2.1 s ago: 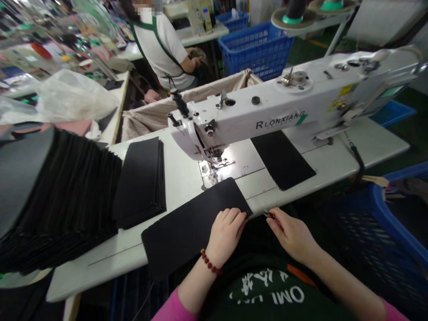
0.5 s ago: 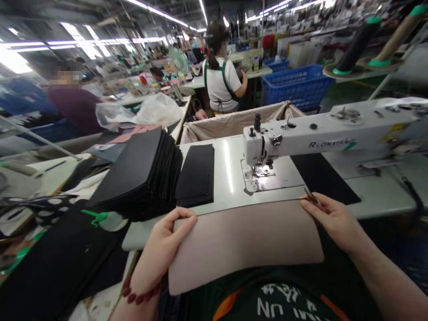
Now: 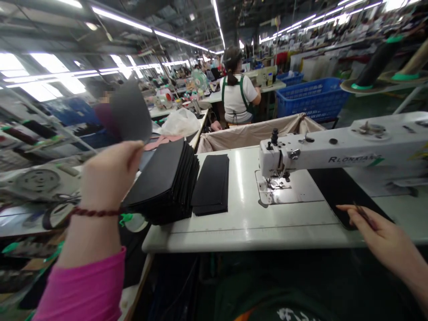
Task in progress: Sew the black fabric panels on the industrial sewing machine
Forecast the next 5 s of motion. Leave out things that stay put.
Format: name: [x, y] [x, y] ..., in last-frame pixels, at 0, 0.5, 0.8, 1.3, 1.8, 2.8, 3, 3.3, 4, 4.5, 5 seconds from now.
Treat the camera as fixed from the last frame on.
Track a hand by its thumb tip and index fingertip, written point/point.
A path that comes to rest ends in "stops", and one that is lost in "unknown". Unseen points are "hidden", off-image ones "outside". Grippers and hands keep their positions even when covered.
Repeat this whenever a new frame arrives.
black fabric panel: [130, 111] [165, 166] stops
black fabric panel: [344, 194] [344, 194] [344, 194] [334, 204] [275, 250] [266, 232] [266, 231] [267, 232] [263, 222] [260, 208] [257, 192]
pink thread snips: [363, 215] [364, 229] [361, 229] [356, 269] [293, 211] [278, 201] stops
left hand: [154, 162]/[152, 155] [189, 184]/[188, 172] [253, 212]/[260, 201] [296, 207]/[305, 203] [275, 230]/[277, 210] [271, 207]/[271, 192] [271, 207]/[271, 192] [271, 206]/[271, 191] [268, 203]/[271, 193] stops
right hand: [350, 216]/[343, 208] [362, 233]/[349, 216] [360, 229]/[349, 215] [350, 255]/[338, 246] [289, 214]/[281, 208] [282, 202]/[273, 190] stops

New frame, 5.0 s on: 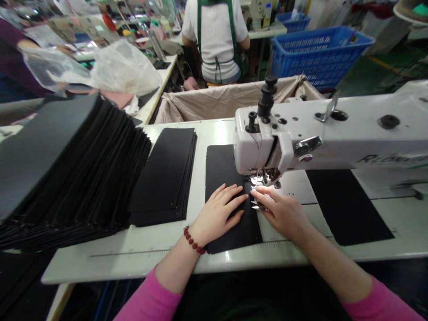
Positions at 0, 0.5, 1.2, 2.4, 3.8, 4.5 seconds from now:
black fabric panel: [231, 192] [227, 175] [222, 158] [222, 153] [194, 269] [224, 245]
pink thread snips: [258, 206] [259, 206] [259, 206] [260, 205] [263, 274] [325, 278]
left hand: [241, 211]/[250, 197] [240, 209]/[249, 197] [239, 203]/[245, 188] [240, 200]/[243, 182] outside [290, 267]/[290, 269]
right hand: [265, 207]/[253, 193] [265, 207]/[253, 193] [266, 207]/[253, 193] [266, 207]/[254, 191] [271, 277]/[253, 249] [328, 290]/[322, 285]

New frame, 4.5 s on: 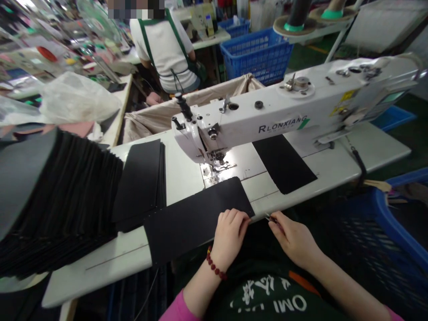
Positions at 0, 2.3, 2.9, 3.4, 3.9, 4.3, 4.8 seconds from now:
black fabric panel: [195, 220] [5, 196] stops
black fabric panel: [284, 162] [284, 162] [254, 213] [207, 244] [207, 228] [208, 220] [208, 220]
pink thread snips: [270, 218] [297, 196] [254, 283] [222, 191] [220, 188] stops
left hand: [247, 220]/[248, 222] outside [228, 214]/[239, 195] [200, 220]/[202, 202] [211, 196]/[211, 179] stops
right hand: [271, 225]/[270, 224] [289, 198]/[283, 182] [259, 273]/[255, 274] [226, 192]/[216, 183] [224, 187]/[213, 178] stops

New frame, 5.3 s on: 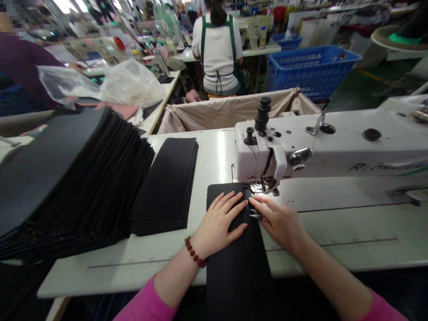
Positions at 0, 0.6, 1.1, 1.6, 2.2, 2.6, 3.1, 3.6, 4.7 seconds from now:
black fabric panel: [237, 251] [235, 232] [233, 207] [228, 185] [222, 169] [222, 162] [222, 162] [222, 162] [222, 190]
left hand: [245, 225]/[249, 202] [243, 223]/[249, 205] [242, 222]/[249, 206] [240, 220]/[247, 204] [239, 214]/[245, 200] [240, 212]/[243, 191] [240, 211]/[242, 189] [238, 209]/[243, 190] [251, 246]/[239, 208]

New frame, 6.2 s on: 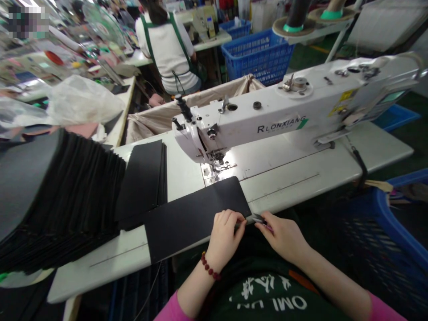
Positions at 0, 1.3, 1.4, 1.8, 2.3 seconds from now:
black fabric panel: [194, 219] [196, 224] [199, 247] [205, 255] [160, 249]
pink thread snips: [263, 222] [272, 196] [278, 187] [282, 185] [275, 188]
left hand: [244, 221]/[244, 224] [124, 263]/[131, 254] [117, 257]/[125, 247] [123, 249]/[136, 237] [46, 278]/[68, 261]
right hand: [260, 225]/[264, 228] [254, 208]/[244, 203] [253, 201]/[250, 197] [255, 200]/[256, 200] [250, 202]/[248, 195]

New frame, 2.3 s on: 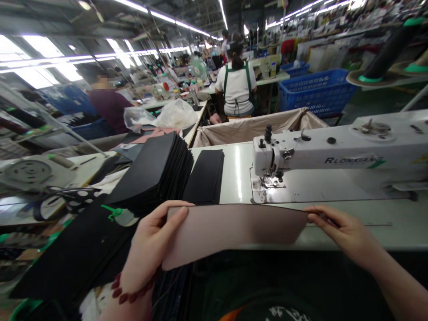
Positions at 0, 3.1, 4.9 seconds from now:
pink thread snips: [328, 220] [345, 154] [345, 154]

